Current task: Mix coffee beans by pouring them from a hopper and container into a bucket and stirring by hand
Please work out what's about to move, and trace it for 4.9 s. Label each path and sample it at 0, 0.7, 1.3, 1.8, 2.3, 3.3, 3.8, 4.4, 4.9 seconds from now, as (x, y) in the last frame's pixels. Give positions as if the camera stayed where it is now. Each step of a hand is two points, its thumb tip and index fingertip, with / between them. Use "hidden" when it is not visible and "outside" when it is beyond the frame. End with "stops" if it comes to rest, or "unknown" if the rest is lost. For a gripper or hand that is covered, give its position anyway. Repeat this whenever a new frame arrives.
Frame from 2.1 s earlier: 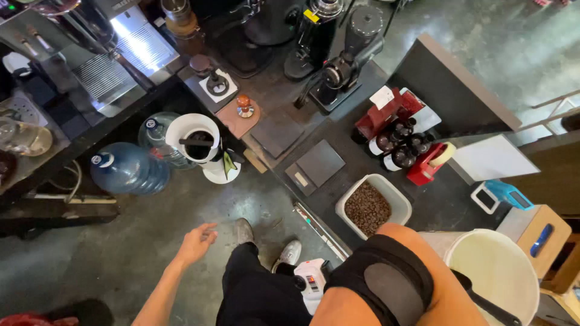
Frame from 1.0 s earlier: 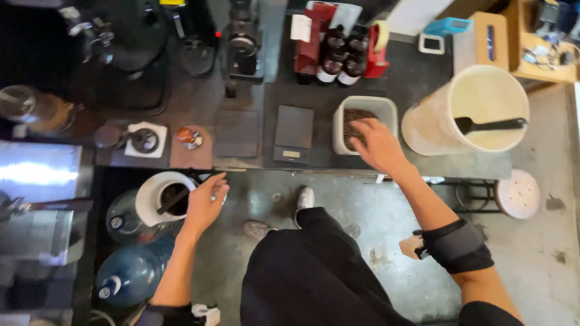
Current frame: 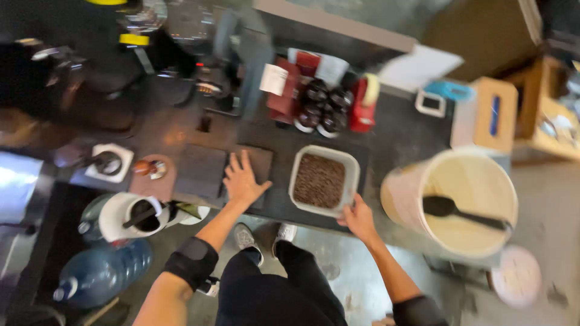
smoky grinder hopper with black lid: hidden outside outside outside outside outside (400, 55) (568, 242) (578, 205)
small black digital scale: (250, 172) (254, 186) stops
left hand: (270, 184)/(242, 150) outside outside outside outside outside (297, 44)/outside (495, 271)/(511, 179) (513, 260)/(512, 183)
right hand: (349, 207)/(351, 194) outside outside outside outside outside (511, 114)/(433, 51) outside/(565, 229) (562, 262)/(554, 228)

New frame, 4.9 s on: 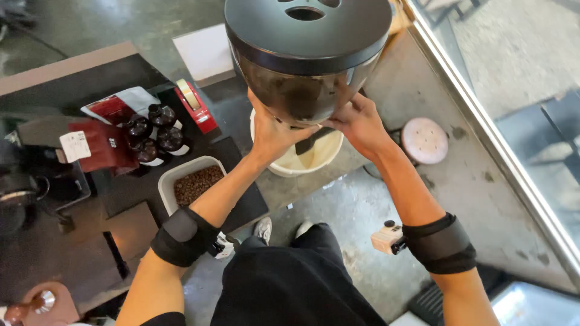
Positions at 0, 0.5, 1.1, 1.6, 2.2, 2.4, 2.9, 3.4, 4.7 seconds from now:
smoky grinder hopper with black lid: (306, 54) (291, 51) (297, 40) (302, 38) (277, 27) (270, 28) (348, 16) (349, 3) (307, 15)
left hand: (316, 126)/(258, 76) (310, 118)/(278, 76) (311, 116)/(267, 65) (314, 112)/(270, 59) (305, 90)/(241, 43) (307, 89)/(243, 45) (322, 94)/(253, 25) (329, 88)/outside (317, 102)/(291, 56)
right hand: (340, 100)/(328, 82) (336, 96)/(335, 91) (344, 91)/(335, 83) (345, 90)/(343, 85) (342, 71)/(327, 46) (342, 70)/(326, 45) (334, 77)/(325, 60) (329, 75)/(320, 54) (351, 75)/(343, 65)

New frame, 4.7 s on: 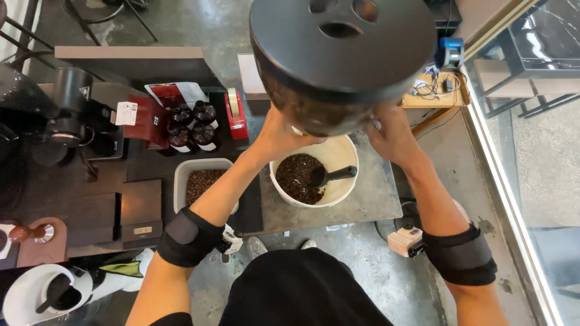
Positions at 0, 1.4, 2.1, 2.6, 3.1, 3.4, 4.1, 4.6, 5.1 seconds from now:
smoky grinder hopper with black lid: (340, 62) outside outside outside outside outside outside outside outside
left hand: (324, 141)/(312, 93) outside outside outside outside outside outside outside outside
right hand: (370, 125)/(364, 114) (22, 248)/(1, 236) outside outside outside outside outside outside outside

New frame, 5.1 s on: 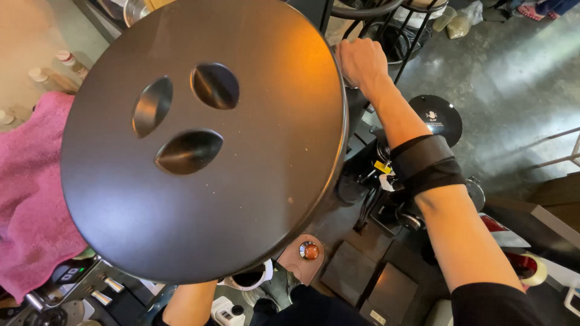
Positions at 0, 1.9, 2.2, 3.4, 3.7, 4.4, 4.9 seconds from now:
smoky grinder hopper with black lid: (205, 138) (346, 228) (325, 219) (125, 170) (171, 158) (200, 153) (211, 158)
left hand: (202, 206)/(190, 191) (347, 301)/(344, 268) (347, 274)/(337, 244) (195, 195)/(173, 171) (176, 198)/(161, 182) (161, 211)/(145, 195) (152, 229)/(133, 213)
right hand: (339, 50)/(350, 55) outside outside (263, 93)/(274, 77) (258, 81)/(276, 73) (269, 53)/(285, 61) (290, 51)/(305, 63)

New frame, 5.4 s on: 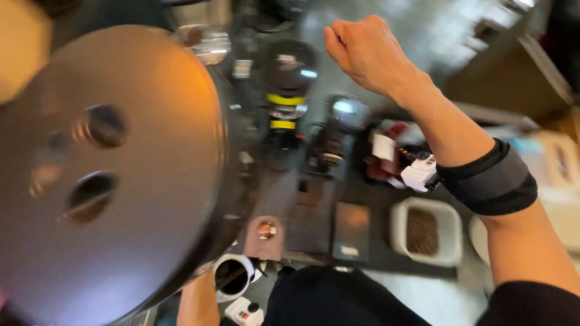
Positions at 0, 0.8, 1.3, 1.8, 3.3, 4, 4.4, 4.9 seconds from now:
smoky grinder hopper with black lid: (122, 177) (270, 206) (172, 199) (112, 233) (99, 214) (200, 169) (200, 175) (81, 125)
left hand: (188, 250)/(161, 232) (314, 249)/(302, 223) (204, 243)/(229, 222) (89, 292)/(101, 259) (80, 248)/(72, 224) (271, 193)/(281, 175) (294, 199)/(297, 173) (188, 162)/(149, 127)
right hand: (327, 34)/(346, 51) (517, 270)/(518, 276) (446, 158)/(453, 163) (169, 82)/(165, 77) (163, 46)/(178, 52) (533, 199)/(538, 215) (513, 247)/(518, 253) (304, 95)/(316, 74)

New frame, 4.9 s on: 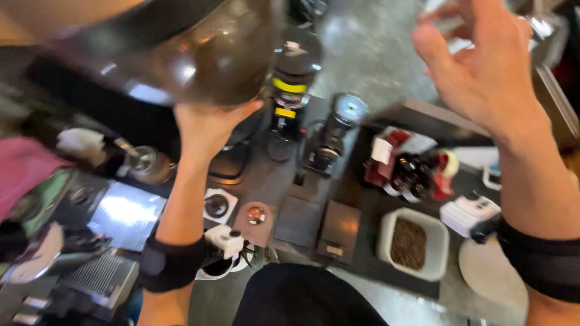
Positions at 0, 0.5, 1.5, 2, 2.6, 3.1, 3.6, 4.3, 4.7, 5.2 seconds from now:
smoky grinder hopper with black lid: (168, 47) outside outside outside hidden hidden hidden hidden hidden hidden
square translucent plastic bean container: (413, 245) (413, 245) (413, 245) (413, 245) (413, 245) (391, 233) (546, 259) outside outside outside
left hand: (260, 107)/(226, 65) (219, 44)/outside outside outside (354, 177)/(359, 171) (387, 246)/(390, 234) (522, 247)/(523, 236) outside outside/(568, 250) outside
right hand: (424, 34)/(437, 13) outside (237, 33)/outside (219, 23)/outside (465, 222)/(481, 223) (418, 257)/(421, 257) outside outside outside outside

